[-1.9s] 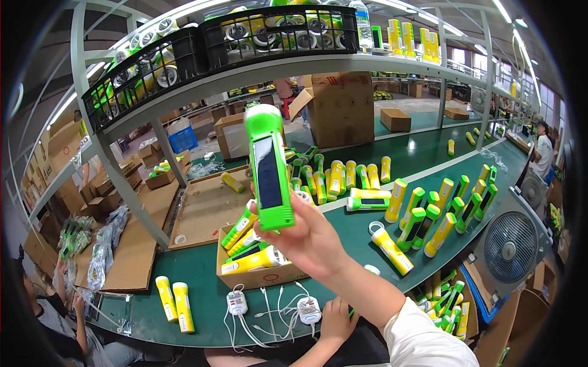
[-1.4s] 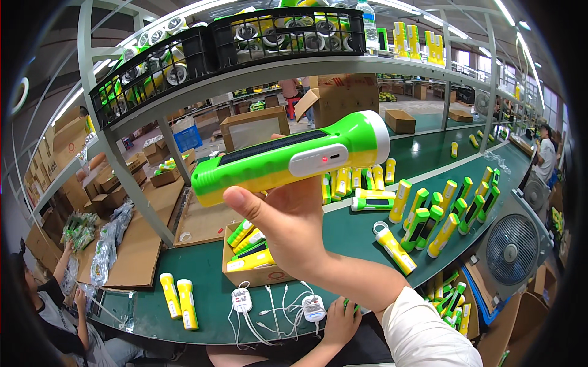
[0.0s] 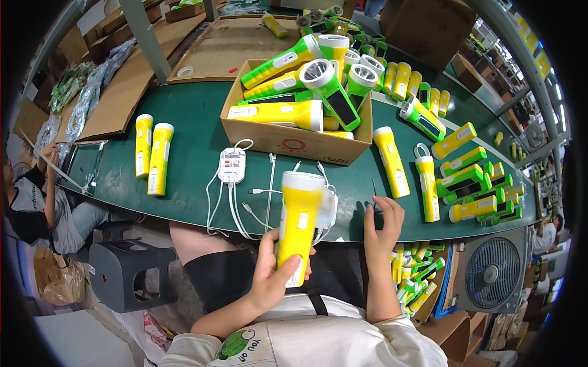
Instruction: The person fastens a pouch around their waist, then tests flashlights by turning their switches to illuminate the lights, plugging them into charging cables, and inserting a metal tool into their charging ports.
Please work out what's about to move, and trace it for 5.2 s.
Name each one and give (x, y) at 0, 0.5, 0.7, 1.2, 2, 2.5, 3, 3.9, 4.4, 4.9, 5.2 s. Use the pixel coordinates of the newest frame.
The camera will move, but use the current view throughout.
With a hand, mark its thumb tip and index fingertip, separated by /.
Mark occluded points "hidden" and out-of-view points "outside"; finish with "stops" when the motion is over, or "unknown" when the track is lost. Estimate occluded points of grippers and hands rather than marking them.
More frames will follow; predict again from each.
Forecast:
green and yellow solar flashlight: (299, 228) (258, 227) (221, 220) (231, 238) (282, 240) (358, 161) (341, 92) (374, 77) (413, 103) (381, 118) (368, 188)
left hand: (298, 258)/(291, 233) (238, 246)/(264, 224) (215, 246)/(229, 221) (199, 248)/(243, 246) (290, 279)/(278, 238) (353, 268)/(346, 206) (361, 162)/(351, 109) (358, 164)/(354, 125) (274, 145)/(300, 143) (166, 262)/(208, 179) (311, 234)/(272, 197)
right hand: (373, 210)/(376, 201) (281, 275)/(281, 264) (279, 265)/(276, 257) (341, 230)/(346, 222) (360, 230)/(359, 212) (380, 115)/(335, 126) (352, 58)/(313, 68) (369, 63)/(393, 29) (454, 71)/(435, 63) (441, 142)/(415, 53) (402, 221)/(437, 121)

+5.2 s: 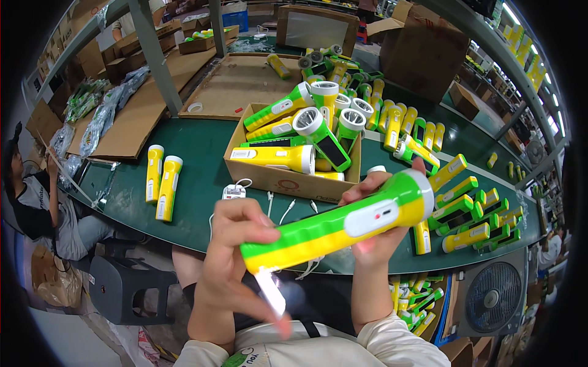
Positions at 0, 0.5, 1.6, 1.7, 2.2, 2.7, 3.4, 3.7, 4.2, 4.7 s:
green and yellow solar flashlight: (338, 223) (300, 229) (398, 177) (403, 176) (367, 260) (354, 262) (339, 262) (349, 260) (316, 287) (287, 279)
white charging cable: hidden hidden (255, 244) (253, 243) (326, 271) (318, 268) (303, 269) (299, 267) (257, 253) (257, 253)
left hand: (292, 261)/(257, 228) (289, 245)/(223, 218) (257, 245)/(255, 228) (254, 242)/(256, 228) (337, 272)/(342, 257) (325, 270)/(332, 259) (320, 268)/(292, 261) (292, 266)/(263, 269) (248, 280)/(240, 257) (271, 292)/(258, 267)
right hand: (366, 250)/(412, 159) (319, 242)/(392, 173) (403, 224)/(476, 175) (411, 230)/(485, 173) (386, 250)/(381, 213) (363, 257)/(366, 223) (339, 265)/(350, 225) (361, 255)/(377, 222) (321, 261)/(302, 257) (369, 235)/(369, 220)

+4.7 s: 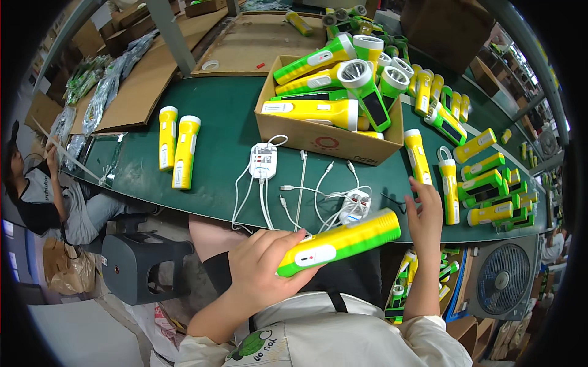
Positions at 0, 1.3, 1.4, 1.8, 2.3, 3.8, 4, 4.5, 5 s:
green and yellow solar flashlight: (333, 246) (286, 308) (285, 312) (291, 298) (295, 292) (275, 296) (279, 298) (286, 296) (289, 300)
thin metal tool with triangular handle: (397, 202) (334, 260) (331, 262) (329, 266) (335, 258) (313, 248) (315, 250) (321, 258) (319, 268)
left hand: (313, 261)/(302, 234) (292, 290)/(285, 247) (296, 291)/(288, 258) (285, 288)/(295, 259) (309, 266)/(319, 253) (241, 247)/(291, 239) (251, 253)/(296, 243) (281, 263)/(293, 245) (312, 277)/(304, 250)
right hand: (406, 199)/(407, 183) (346, 258)/(354, 253) (339, 263)/(346, 259) (347, 264)/(348, 255) (351, 261)/(346, 257) (325, 281)/(328, 243) (330, 265)/(337, 257) (339, 240)/(332, 246) (322, 279)/(328, 270)

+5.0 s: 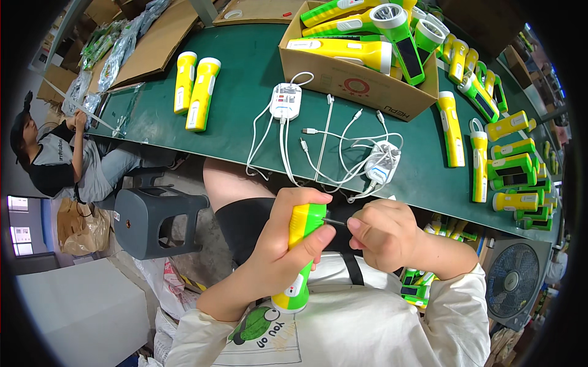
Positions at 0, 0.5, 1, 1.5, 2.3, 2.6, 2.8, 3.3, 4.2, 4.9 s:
green and yellow solar flashlight: (300, 257) (285, 225) (283, 240) (286, 240) (283, 233) (282, 242) (283, 240) (279, 251) (287, 212) (299, 206)
thin metal tool with triangular handle: (338, 223) (368, 187) (328, 270) (330, 271) (325, 261) (315, 270) (315, 271) (314, 274) (325, 243) (343, 239)
left hand: (330, 232)/(324, 199) (283, 189)/(281, 158) (258, 192)/(276, 163) (269, 197)/(274, 168) (268, 195)/(258, 164) (265, 211)/(266, 183) (271, 218)/(271, 185) (291, 246)/(272, 216) (274, 190)/(297, 199) (311, 209)/(269, 165)
right hand: (341, 238)/(349, 225) (381, 177)/(367, 188) (349, 267)/(346, 261) (349, 270)/(345, 267) (338, 261)/(340, 247) (330, 269)/(329, 264) (324, 269)/(324, 273) (325, 290)/(322, 268) (337, 233)/(339, 234) (375, 205)/(365, 232)

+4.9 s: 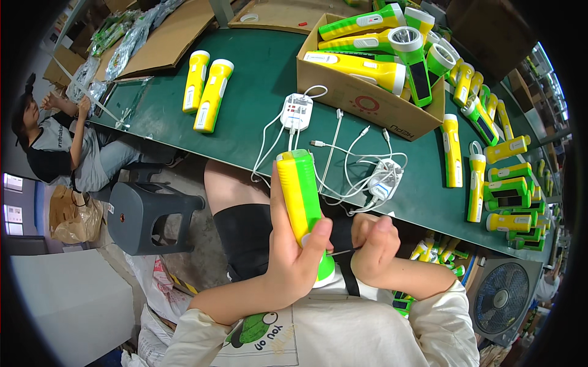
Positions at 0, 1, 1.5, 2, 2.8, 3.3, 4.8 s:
green and yellow solar flashlight: (306, 217) (310, 219) (325, 242) (401, 231) (408, 239) (404, 239) outside
thin metal tool with triangular handle: (345, 251) (333, 255) (395, 218) (436, 187) stops
left hand: (319, 221)/(278, 174) (292, 218)/(309, 190) (322, 282)/(284, 232) (384, 299)/(374, 276) (403, 264)/(401, 207) (399, 263)/(397, 207) (339, 328)/(346, 320)
right hand: (378, 220)/(366, 245) (344, 216)/(354, 246) (447, 171)/(444, 185) (441, 218)/(405, 217) (394, 275)/(408, 205) (404, 267)/(399, 205) outside

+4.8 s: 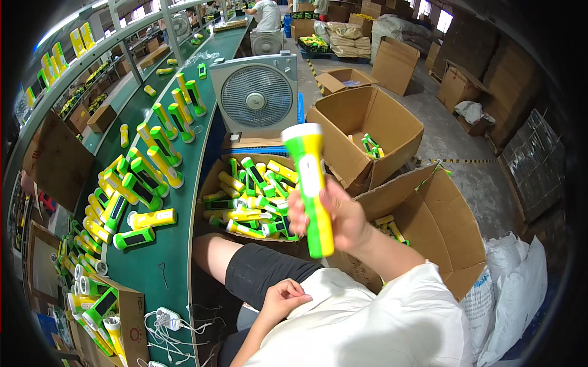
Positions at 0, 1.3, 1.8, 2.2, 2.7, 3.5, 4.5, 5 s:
green and yellow solar flashlight: (134, 239) (134, 239) (134, 239) (116, 234) (102, 303) (97, 319) stops
cardboard box of flashlights: (110, 326) (110, 326) (110, 326) (114, 325) (112, 342) (126, 354) stops
yellow and green flashlight without rim: (153, 219) (153, 219) (145, 221) (123, 246) (93, 286) (113, 354) stops
green and yellow solar flashlight: (98, 230) (98, 230) (98, 230) (98, 230) (98, 230) (98, 230) (111, 256) (131, 269)
green and yellow solar flashlight: (114, 214) (114, 214) (114, 214) (114, 214) (114, 214) (114, 214) (108, 232) (100, 287)
left hand: (308, 298)/(295, 299) (208, 328)/(205, 327) outside (132, 360)/(127, 359) outside outside outside outside
right hand: (329, 184)/(303, 170) (259, 212)/(256, 192) (154, 242)/(145, 222) (117, 241)/(120, 233) (117, 316)/(103, 298) (110, 288)/(88, 268) (124, 265)/(119, 248) (141, 275)/(138, 276)

